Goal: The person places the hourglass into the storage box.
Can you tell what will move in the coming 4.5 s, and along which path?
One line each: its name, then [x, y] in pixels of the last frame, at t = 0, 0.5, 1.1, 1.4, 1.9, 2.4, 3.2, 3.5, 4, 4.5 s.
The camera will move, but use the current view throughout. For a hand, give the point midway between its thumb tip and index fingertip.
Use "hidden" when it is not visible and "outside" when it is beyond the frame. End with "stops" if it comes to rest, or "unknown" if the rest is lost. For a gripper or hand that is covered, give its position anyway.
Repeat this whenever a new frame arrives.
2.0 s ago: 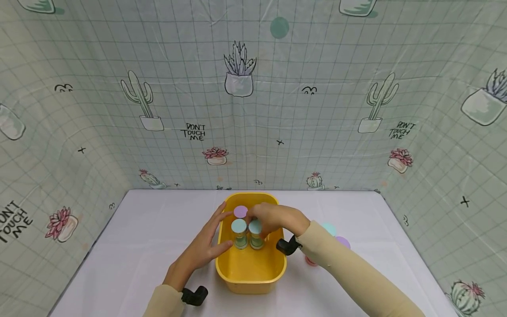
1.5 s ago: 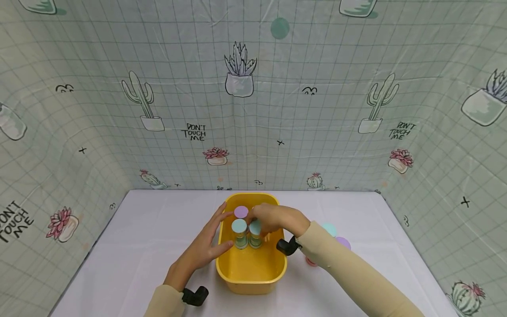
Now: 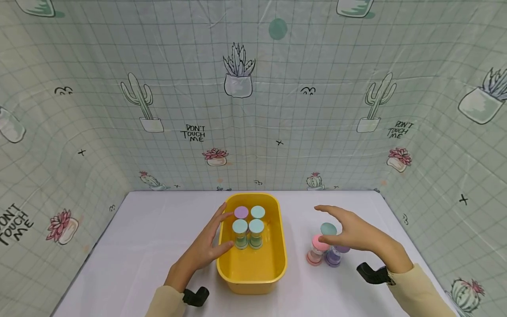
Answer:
teal hourglass: [327, 232] [327, 232] [327, 232] [327, 232] [327, 232] [327, 232] [324, 223] [319, 219] [306, 213] [290, 204]
right hand: [317, 221] [326, 227] [323, 228] [322, 229] [323, 232] [323, 232] [321, 219] [317, 212] [306, 208] [289, 199]

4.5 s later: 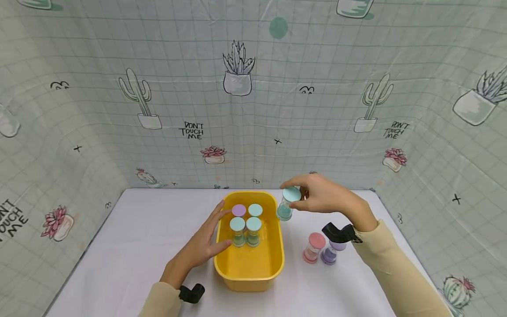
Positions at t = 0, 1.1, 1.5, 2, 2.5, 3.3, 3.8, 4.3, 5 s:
teal hourglass: [288, 203] [242, 235] [236, 243] [234, 248] [235, 247] stops
right hand: [287, 198] [240, 232] [235, 240] [234, 246] [236, 246] [239, 239] [283, 225] [326, 231] [329, 241]

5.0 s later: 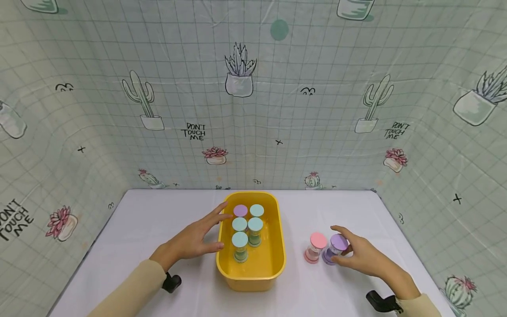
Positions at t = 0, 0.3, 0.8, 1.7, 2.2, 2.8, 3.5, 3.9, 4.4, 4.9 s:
purple hourglass: [334, 249] [334, 249] [332, 249] [337, 250] [345, 234] [321, 204] [269, 199] [258, 214] [259, 232] [260, 242]
right hand: [330, 241] [328, 242] [330, 245] [333, 246] [342, 230] [318, 199] [267, 196] [255, 212] [258, 230] [258, 241]

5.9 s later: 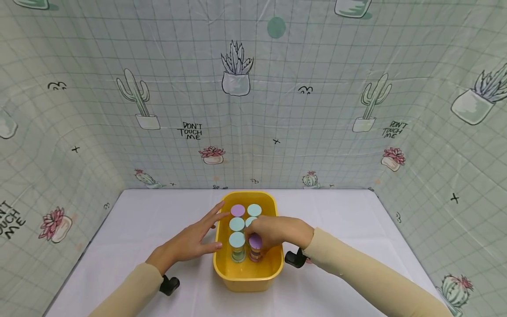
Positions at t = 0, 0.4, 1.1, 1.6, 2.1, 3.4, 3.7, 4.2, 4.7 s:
right hand: [255, 248] [254, 248] [252, 241] [273, 214] [318, 217] [317, 237] [313, 237] stops

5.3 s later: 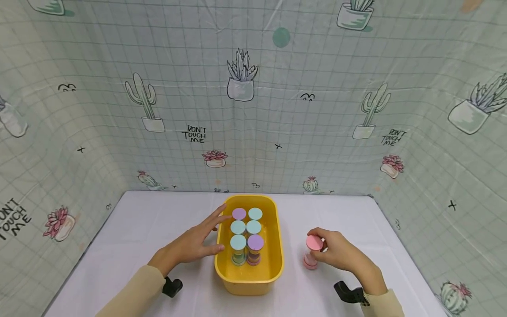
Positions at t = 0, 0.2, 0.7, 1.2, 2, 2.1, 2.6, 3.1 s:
pink hourglass: [313, 251] [307, 239] [270, 225] [242, 255] [244, 265] stops
right hand: [310, 243] [305, 232] [269, 222] [243, 253] [246, 263] stops

